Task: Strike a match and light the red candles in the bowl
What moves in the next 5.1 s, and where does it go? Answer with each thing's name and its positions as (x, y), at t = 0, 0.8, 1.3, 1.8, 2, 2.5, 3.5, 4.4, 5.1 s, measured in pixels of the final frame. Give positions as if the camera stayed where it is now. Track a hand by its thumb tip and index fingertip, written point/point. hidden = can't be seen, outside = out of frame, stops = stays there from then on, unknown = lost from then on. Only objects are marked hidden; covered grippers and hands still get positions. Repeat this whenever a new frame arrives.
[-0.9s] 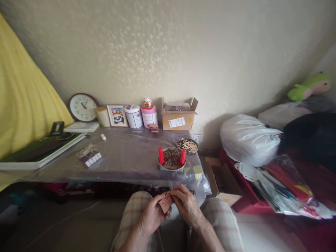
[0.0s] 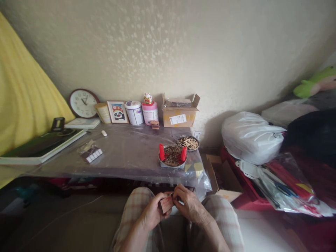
small reddish-brown matchbox: (166, 204) (166, 196) (170, 195) (172, 196) (172, 196) (173, 195) (169, 194) (169, 195) (172, 191)
left hand: (167, 194)/(172, 195) (163, 190)/(168, 182) stops
right hand: (177, 199)/(173, 201) (180, 188)/(179, 189) (180, 188)/(178, 189) (177, 191)/(173, 192) (177, 190)/(174, 190) (183, 185)/(181, 186) (171, 205)/(172, 184) (169, 206)/(172, 184) (172, 198)/(174, 183)

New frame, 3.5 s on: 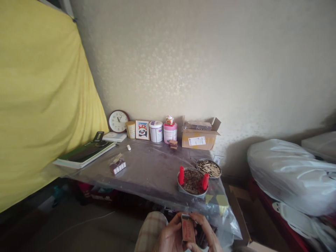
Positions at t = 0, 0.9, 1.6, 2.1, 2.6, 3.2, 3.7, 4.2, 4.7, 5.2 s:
small reddish-brown matchbox: (188, 230) (188, 230) (191, 226) (189, 224) (188, 222) (190, 227) (192, 221) (191, 223) (180, 224) (180, 224)
wooden matchstick: hidden hidden hidden hidden (203, 215) (197, 225) (212, 218) (222, 213) (236, 200) (225, 188)
left hand: (183, 221)/(187, 216) (183, 222)/(188, 217) (182, 223)/(187, 215) (184, 226)/(188, 215) (183, 222)/(187, 217) (185, 224)/(188, 220) (190, 221)/(191, 216) (186, 222)/(190, 219) (174, 221)/(179, 221) (174, 222)/(177, 219)
right hand: (189, 246)/(191, 216) (188, 247)/(192, 216) (191, 237)/(193, 216) (194, 235)/(196, 216) (209, 221)/(207, 219) (201, 228)/(197, 226) (220, 231)/(215, 227) (229, 221)/(225, 218) (242, 205)/(237, 205) (231, 191)/(230, 193)

